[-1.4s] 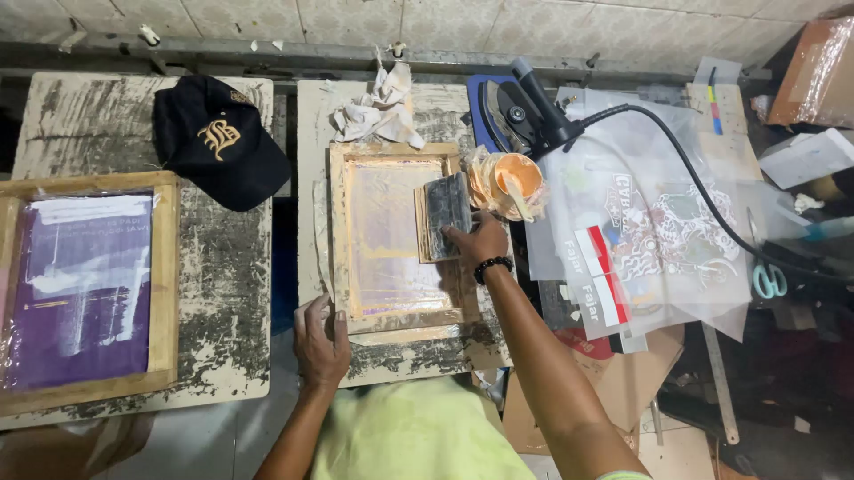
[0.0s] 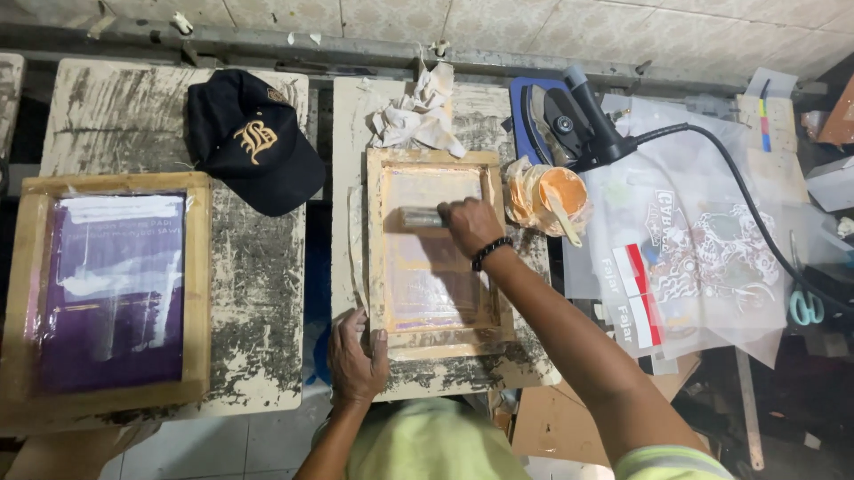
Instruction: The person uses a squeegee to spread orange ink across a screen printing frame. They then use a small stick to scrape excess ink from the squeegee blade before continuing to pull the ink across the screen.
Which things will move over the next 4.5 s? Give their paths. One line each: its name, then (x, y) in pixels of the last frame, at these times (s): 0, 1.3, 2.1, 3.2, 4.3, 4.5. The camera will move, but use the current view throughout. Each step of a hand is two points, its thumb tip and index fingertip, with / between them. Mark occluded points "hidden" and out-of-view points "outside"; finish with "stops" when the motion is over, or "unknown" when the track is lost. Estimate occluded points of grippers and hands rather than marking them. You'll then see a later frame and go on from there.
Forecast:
metal-handled squeegee: (432, 217) (439, 243) (431, 185) (437, 185) (439, 200) (430, 177)
right hand: (444, 204)/(448, 232) (465, 256)/(461, 247) (448, 184)/(447, 194) (453, 180)/(453, 190) (461, 210)/(456, 205) (448, 186)/(448, 185)

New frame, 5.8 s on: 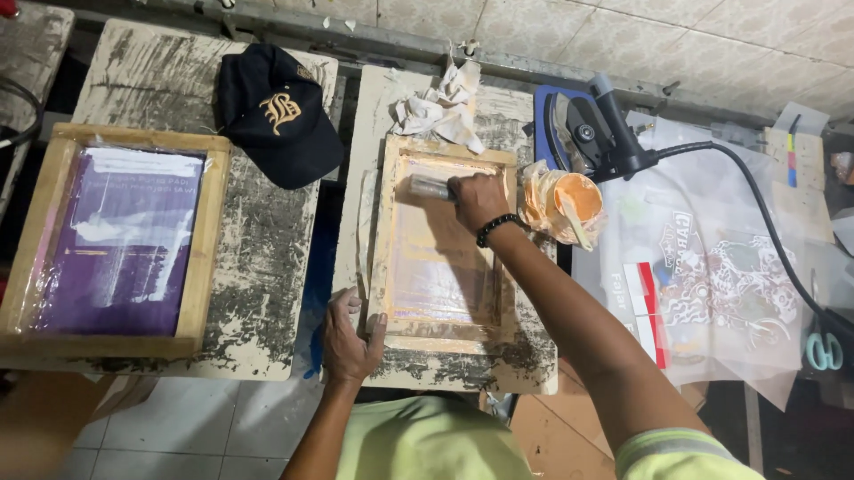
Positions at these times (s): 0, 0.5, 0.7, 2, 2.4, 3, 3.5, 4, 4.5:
metal-handled squeegee: (440, 189) (457, 240) (449, 244) (481, 207) (494, 197) (443, 229) (437, 231) (440, 247) (436, 205)
right hand: (457, 207)/(457, 201) (477, 262)/(474, 238) (465, 260)/(458, 238) (484, 219)/(490, 196) (494, 214)/(498, 194) (458, 227)/(450, 219) (452, 237)/(447, 232) (449, 271)/(447, 241) (450, 206)/(448, 213)

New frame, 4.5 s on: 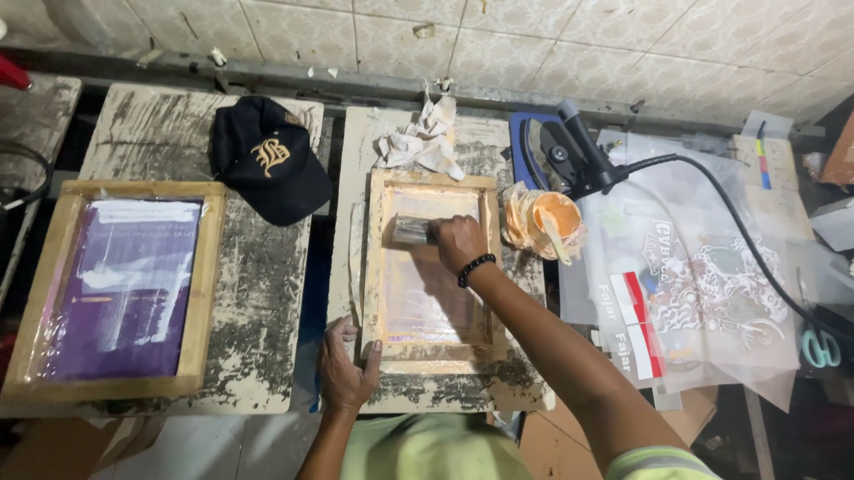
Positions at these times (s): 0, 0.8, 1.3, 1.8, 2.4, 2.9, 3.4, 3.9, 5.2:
metal-handled squeegee: (424, 232) (438, 226) (437, 271) (434, 264) (422, 231) (432, 236) (436, 198) (437, 284) (435, 274)
right hand: (437, 232)/(436, 239) (461, 225)/(454, 235) (456, 270)/(455, 275) (440, 279)/(439, 263) (430, 221)/(431, 241) (442, 251)/(438, 242) (458, 198)/(454, 207) (447, 285)/(449, 283) (448, 271)/(446, 273)

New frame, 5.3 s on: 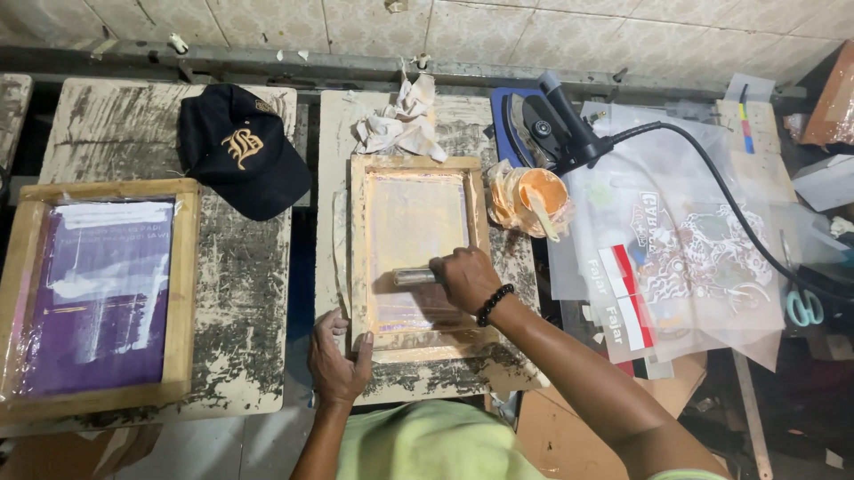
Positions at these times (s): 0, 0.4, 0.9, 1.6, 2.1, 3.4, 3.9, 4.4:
metal-handled squeegee: (426, 276) (417, 245) (407, 186) (417, 242) (420, 243) (414, 259) (416, 220) (415, 214)
right hand: (446, 272)/(440, 275) (428, 265)/(421, 237) (429, 185)/(418, 190) (427, 235)/(416, 231) (433, 235)/(422, 234) (425, 259)/(417, 253) (428, 229)/(430, 230) (424, 222)/(416, 217)

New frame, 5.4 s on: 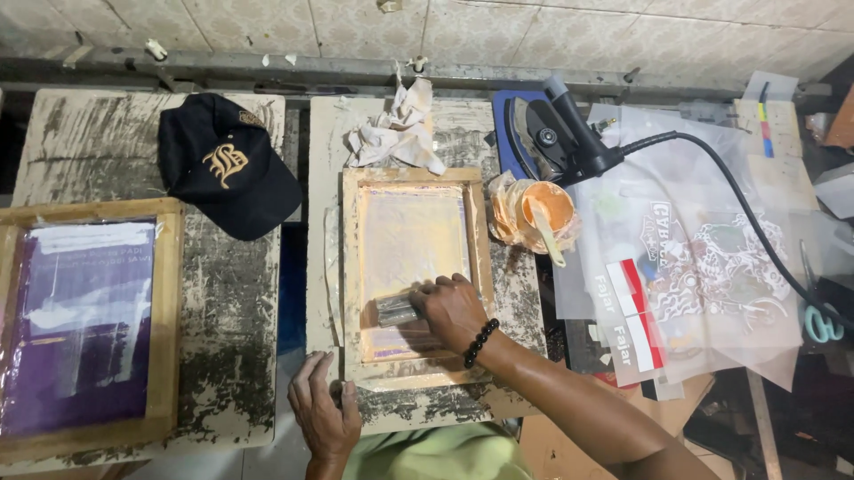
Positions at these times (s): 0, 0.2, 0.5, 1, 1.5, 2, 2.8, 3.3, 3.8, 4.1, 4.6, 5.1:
metal-handled squeegee: (408, 307) (412, 240) (415, 292) (418, 228) (423, 237) (425, 252) (419, 271) (419, 281) (418, 248) (424, 289) (420, 293) (419, 223)
right hand: (421, 308)/(414, 299) (423, 252)/(416, 231) (426, 296)/(417, 274) (432, 229)/(430, 234) (431, 237)/(430, 243) (441, 247)/(436, 255) (433, 269)/(418, 264) (432, 272)/(427, 275) (427, 243)/(425, 240) (438, 283)/(432, 287) (437, 291)/(427, 287) (426, 229)/(425, 227)

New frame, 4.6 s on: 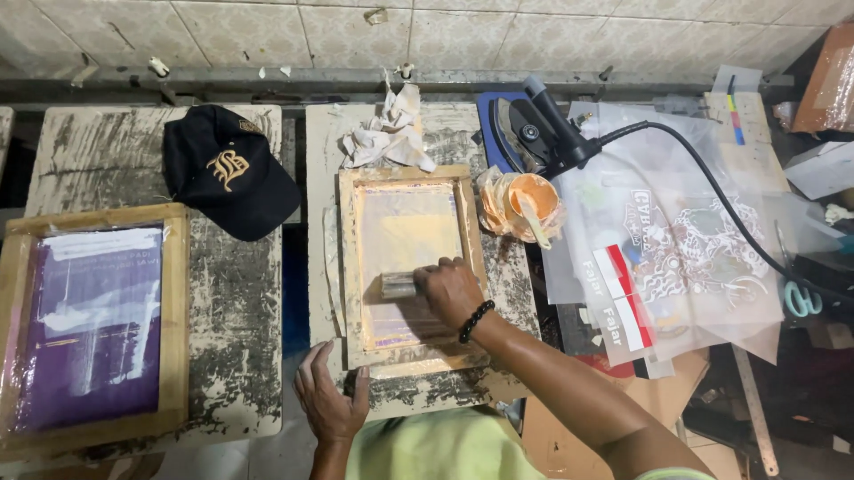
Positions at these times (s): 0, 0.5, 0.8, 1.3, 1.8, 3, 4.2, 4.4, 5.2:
metal-handled squeegee: (414, 284) (410, 219) (418, 298) (408, 283) (409, 212) (407, 199) (422, 282) (415, 211) (411, 229)
right hand: (430, 281)/(420, 278) (417, 223)/(415, 222) (428, 283)/(424, 288) (416, 284)/(412, 273) (414, 210)/(416, 215) (419, 200)/(420, 205) (437, 270)/(433, 278) (433, 208)/(429, 217) (418, 231)/(418, 237)

